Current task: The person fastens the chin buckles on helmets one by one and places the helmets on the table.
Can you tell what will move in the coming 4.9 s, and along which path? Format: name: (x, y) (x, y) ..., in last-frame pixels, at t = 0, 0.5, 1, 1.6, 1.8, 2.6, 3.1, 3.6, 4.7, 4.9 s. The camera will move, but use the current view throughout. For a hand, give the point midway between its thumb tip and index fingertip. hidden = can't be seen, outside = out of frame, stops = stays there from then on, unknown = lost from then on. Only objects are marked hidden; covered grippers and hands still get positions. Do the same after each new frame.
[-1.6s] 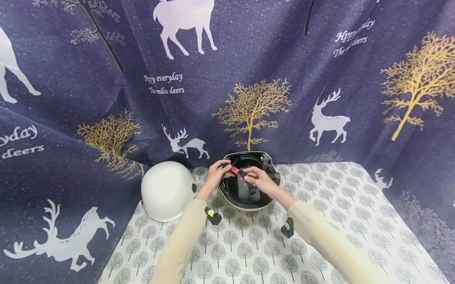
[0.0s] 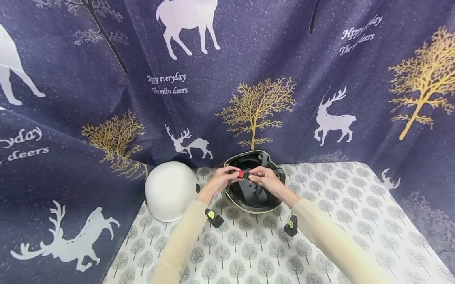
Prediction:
left hand: (239, 172) (240, 174) (241, 174) (242, 174) (241, 174) (235, 184) (231, 187) (221, 184) (223, 181) (221, 179)
right hand: (249, 175) (249, 178) (246, 177) (249, 176) (250, 176) (261, 175) (277, 165) (275, 172) (276, 176) (273, 177)

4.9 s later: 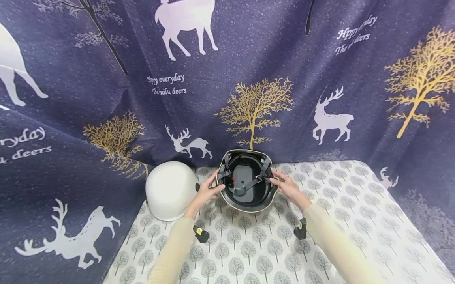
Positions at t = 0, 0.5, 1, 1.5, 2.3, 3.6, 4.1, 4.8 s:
cream helmet with black lining: (247, 181) (250, 179) (256, 177) (258, 176) (259, 176) (242, 180) stops
left hand: (220, 178) (226, 174) (235, 169) (240, 165) (243, 164) (238, 162) (241, 165) (232, 165)
right hand: (271, 175) (274, 173) (263, 184) (253, 194) (252, 194) (252, 160) (242, 159) (256, 162)

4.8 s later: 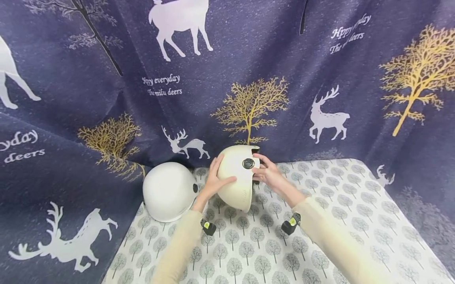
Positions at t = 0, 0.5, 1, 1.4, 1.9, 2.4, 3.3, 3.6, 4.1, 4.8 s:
cream helmet with black lining: (237, 177) (237, 179) (238, 179) (238, 178) (242, 179) (246, 179) (255, 183) (256, 186) (258, 188) (260, 189)
left hand: (229, 165) (221, 165) (224, 165) (224, 164) (230, 165) (227, 171) (233, 176) (236, 175) (239, 179) (244, 180)
right hand: (252, 162) (254, 165) (258, 164) (266, 156) (247, 159) (254, 159) (262, 165) (266, 168) (268, 169) (270, 172)

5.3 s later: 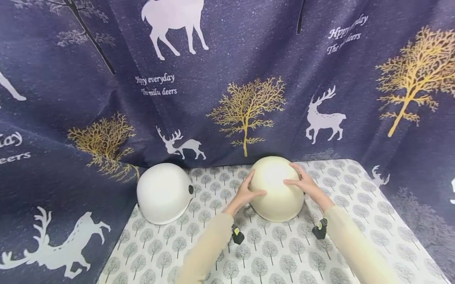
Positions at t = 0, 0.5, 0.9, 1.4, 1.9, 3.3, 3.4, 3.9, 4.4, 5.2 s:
cream helmet with black lining: (276, 189) (294, 189) stops
white helmet: (164, 193) (164, 193) (164, 193) (164, 193) (164, 193) (164, 193) (164, 194) (165, 193) (168, 193) (183, 194)
left hand: (260, 180) (278, 181) (272, 182) (243, 181) (210, 176) (147, 182) (145, 184) (144, 184) (148, 184) (164, 185)
right hand: (287, 171) (308, 171) (309, 170) (296, 157) (270, 156) (215, 171) (212, 173) (194, 186) (190, 186) (201, 184)

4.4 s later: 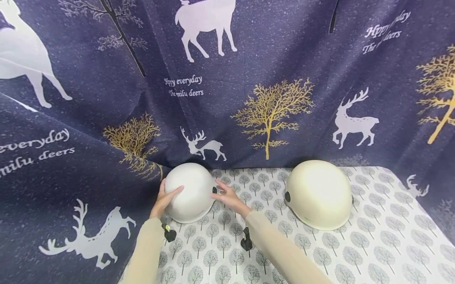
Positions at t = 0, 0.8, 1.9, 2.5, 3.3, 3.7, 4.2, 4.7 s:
white helmet: (190, 192) (204, 194) (217, 197) (227, 199) (236, 199) stops
left hand: (171, 183) (186, 184) (200, 188) (211, 191) (215, 191) (212, 192) stops
right hand: (212, 187) (223, 185) (231, 187) (243, 189) (252, 187) (248, 179) (244, 181) (244, 182)

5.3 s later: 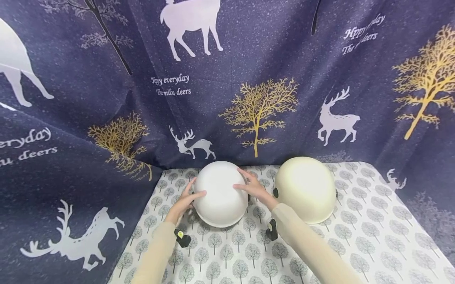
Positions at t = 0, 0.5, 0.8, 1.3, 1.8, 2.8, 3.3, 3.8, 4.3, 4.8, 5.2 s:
white helmet: (220, 194) (213, 192) (216, 191) (221, 189) (226, 187) (222, 187) (225, 186) (227, 187) (226, 186) (227, 185) (223, 186)
left hand: (199, 184) (194, 177) (198, 176) (206, 172) (216, 169) (200, 174) (209, 169) (212, 170) (215, 170) (212, 170) (210, 171)
right hand: (235, 176) (234, 178) (237, 177) (237, 170) (238, 166) (242, 171) (246, 175) (243, 167) (239, 169) (243, 170) (239, 173)

